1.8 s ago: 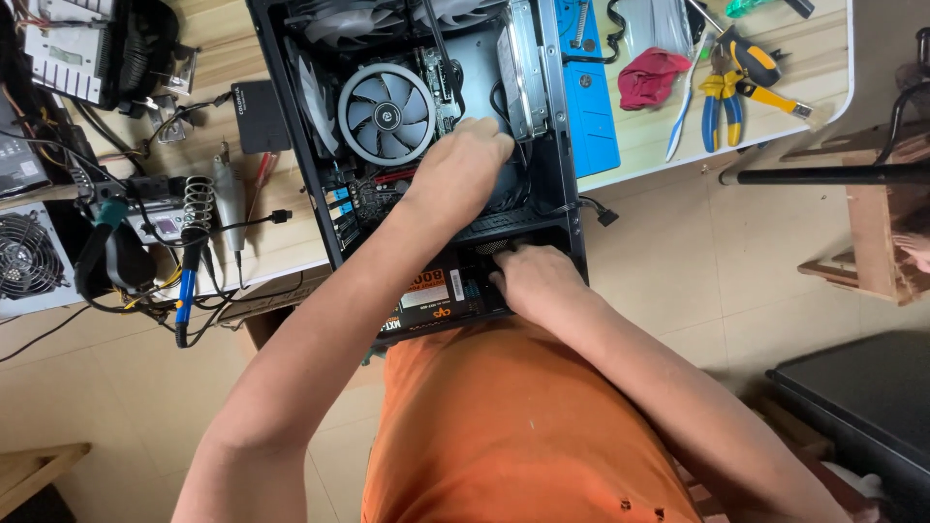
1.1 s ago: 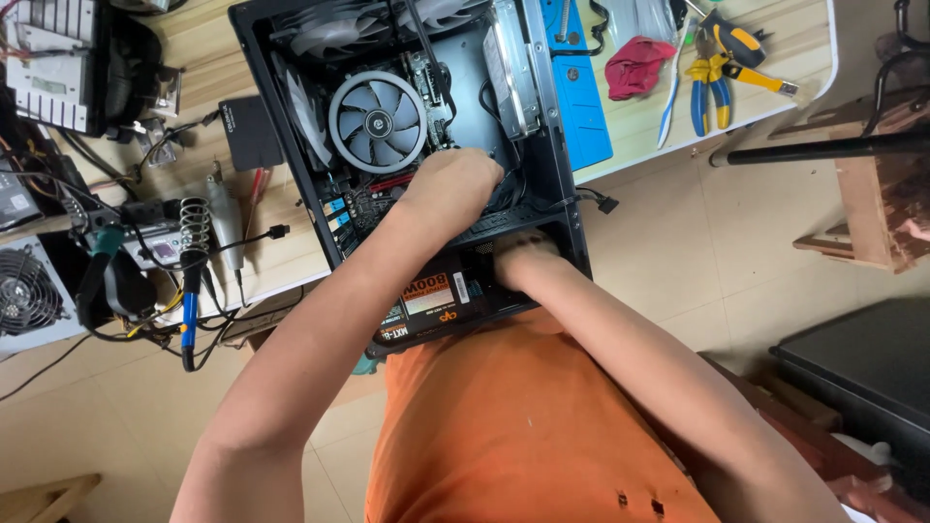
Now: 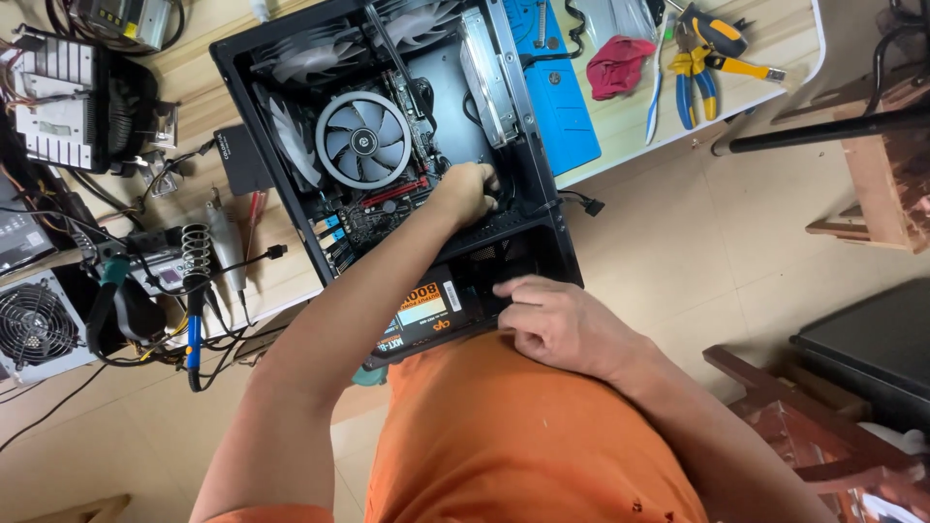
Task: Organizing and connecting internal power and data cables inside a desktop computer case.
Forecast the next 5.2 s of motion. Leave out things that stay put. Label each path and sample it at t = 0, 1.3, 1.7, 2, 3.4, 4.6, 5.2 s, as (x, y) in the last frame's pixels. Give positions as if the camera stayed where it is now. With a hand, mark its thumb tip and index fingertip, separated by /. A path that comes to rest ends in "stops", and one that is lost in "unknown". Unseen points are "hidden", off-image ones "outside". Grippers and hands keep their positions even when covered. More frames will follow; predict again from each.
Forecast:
black SATA power cable: (589, 203) (589, 203) (589, 203) (589, 223) (526, 245) (497, 288) (474, 280)
bundle of black power cables: (491, 203) (486, 281) (512, 266) (523, 269) stops
left hand: (494, 203)/(496, 191) (467, 290)/(480, 278) (529, 310)/(523, 309) (475, 262)/(486, 258) (503, 241)/(509, 229) (485, 303)/(486, 289) (444, 288)/(444, 269)
right hand: (512, 314)/(509, 330) (512, 282)/(499, 267) (576, 233)/(559, 236) (571, 237)/(583, 226) (524, 259)/(531, 240) (506, 289)/(503, 286) (516, 290)/(505, 290)

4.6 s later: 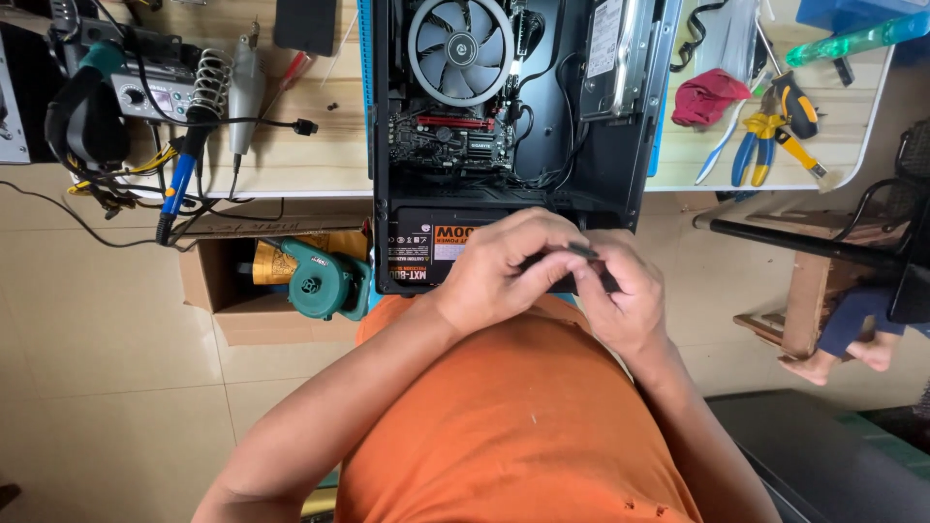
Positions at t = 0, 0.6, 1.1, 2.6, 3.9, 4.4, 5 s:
black SATA power cable: (578, 251) (551, 236) (570, 222) (615, 145) (614, 188) (615, 199) (606, 197)
left hand: (580, 259)/(585, 246) (529, 230)/(541, 208) (573, 216)/(574, 188) (599, 99)/(592, 85) (614, 155)/(612, 153) (617, 154)/(617, 151) (611, 150)/(612, 148)
right hand: (579, 257)/(575, 253) (581, 263)/(569, 259) (565, 266)/(567, 264) (641, 237)/(651, 206) (612, 233)/(615, 221) (622, 240)/(631, 224) (634, 240)/(644, 222)

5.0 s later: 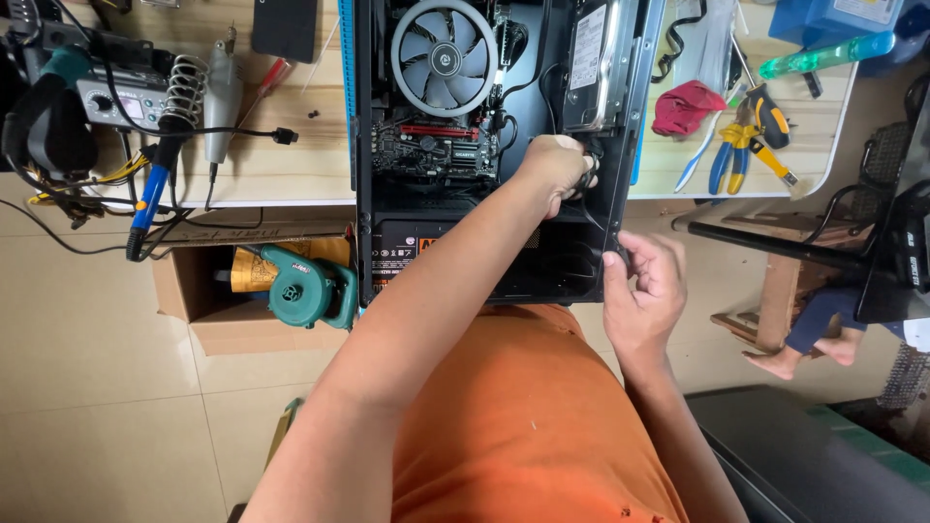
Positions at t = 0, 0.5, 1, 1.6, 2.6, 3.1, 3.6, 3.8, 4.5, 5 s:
black SATA power cable: (590, 206) (587, 209) (589, 210) (580, 207) (580, 208) (562, 203) (564, 223) (574, 207) (584, 207) (579, 219)
left hand: (594, 159)/(594, 157) (592, 160)/(589, 153) (594, 160)/(586, 150) (595, 160)/(590, 144) (581, 156)/(594, 147) (557, 164)/(567, 157) (599, 221)/(602, 188) (599, 229)/(604, 201) (598, 228)/(607, 196) (599, 226)/(598, 199)
right hand: (618, 250)/(627, 233) (614, 250)/(618, 235) (619, 226)/(630, 212) (628, 220)/(624, 209) (624, 235)/(620, 221) (628, 215)/(625, 203) (608, 209)/(613, 192) (610, 215)/(618, 206) (602, 210)/(620, 212) (603, 213)/(609, 207)

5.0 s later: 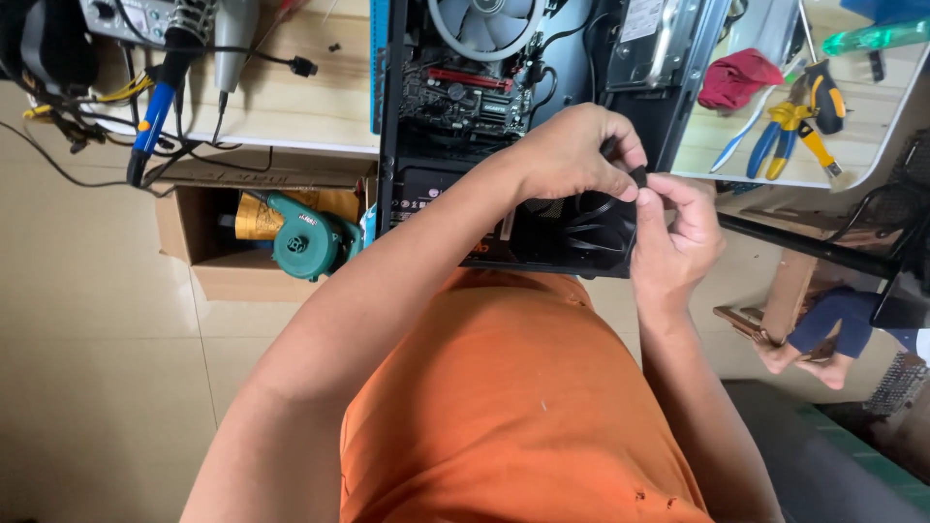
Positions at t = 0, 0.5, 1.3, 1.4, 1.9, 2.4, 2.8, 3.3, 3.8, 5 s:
black SATA power cable: (618, 189) (611, 193) (633, 187) (648, 197) (682, 157) (672, 170) (657, 166) (629, 131) (625, 116) (628, 110)
left hand: (638, 198)/(640, 168) (622, 183)/(639, 171) (650, 165)/(664, 142) (642, 165)/(654, 124) (649, 158)/(664, 139) (673, 188)/(680, 159) (664, 157)/(668, 150) (617, 138)/(617, 138) (634, 115)/(617, 109) (647, 120)/(638, 112)
right hand: (646, 183)/(654, 177) (616, 198)/(623, 190) (640, 191)/(653, 175) (660, 185)/(674, 179) (674, 164)/(680, 172) (665, 174)/(665, 186) (654, 185)/(657, 181) (651, 182)/(669, 159) (646, 185)/(668, 155) (648, 173)/(670, 153)

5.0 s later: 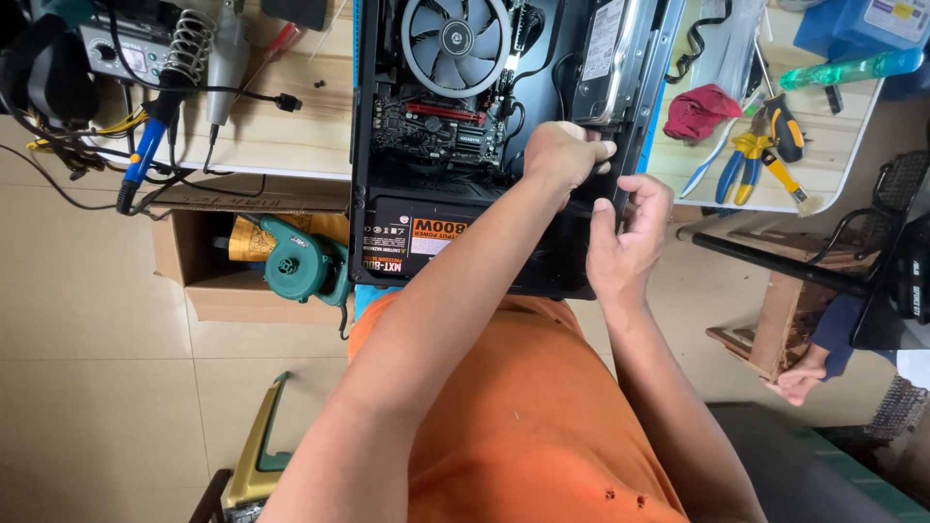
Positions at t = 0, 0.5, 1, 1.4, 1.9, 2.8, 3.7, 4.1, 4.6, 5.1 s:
black SATA power cable: (593, 141) (595, 140) (596, 139) (595, 138) (598, 134) (594, 132) (596, 135) (593, 139) (577, 168) (545, 125)
left hand: (610, 150)/(603, 143) (611, 149)/(603, 142) (612, 148)/(605, 142) (607, 160)/(590, 136) (607, 148)/(579, 93) (607, 152)/(584, 91) (617, 151)/(596, 170) (616, 157)/(603, 160) (568, 187)/(568, 178) (526, 133)/(559, 123)
right hand: (607, 200)/(626, 182) (607, 200)/(627, 181) (606, 199)/(625, 181) (606, 201)/(625, 183) (606, 199)/(625, 181) outside (636, 1)/outside outside (636, 1)/outside outside

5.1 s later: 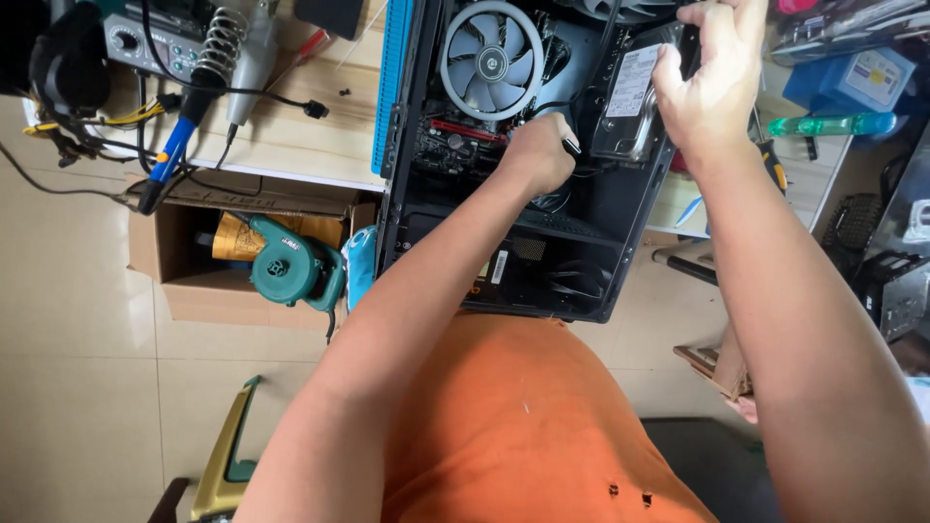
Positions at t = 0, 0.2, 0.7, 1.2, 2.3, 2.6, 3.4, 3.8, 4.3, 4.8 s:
black SATA power cable: (567, 153) (571, 137) (567, 140) (563, 164) (576, 158) (569, 163) (578, 170) (572, 183) (586, 179) (587, 182)
left hand: (548, 159)/(579, 152) (553, 148)/(574, 136) (556, 151)/(566, 140) (559, 169)/(571, 178) (582, 171)/(585, 144) (604, 133)/(589, 128) (587, 187)/(579, 156) (579, 187)/(577, 185) (594, 186)/(580, 196) (589, 187)/(582, 193)
right hand: (670, 50)/(687, 20) (671, 52)/(688, 16) (666, 55)/(687, 14) (635, 131)/(696, 76) (673, 143)/(693, 97) (671, 152)/(692, 97) (679, 152)/(693, 111) stops

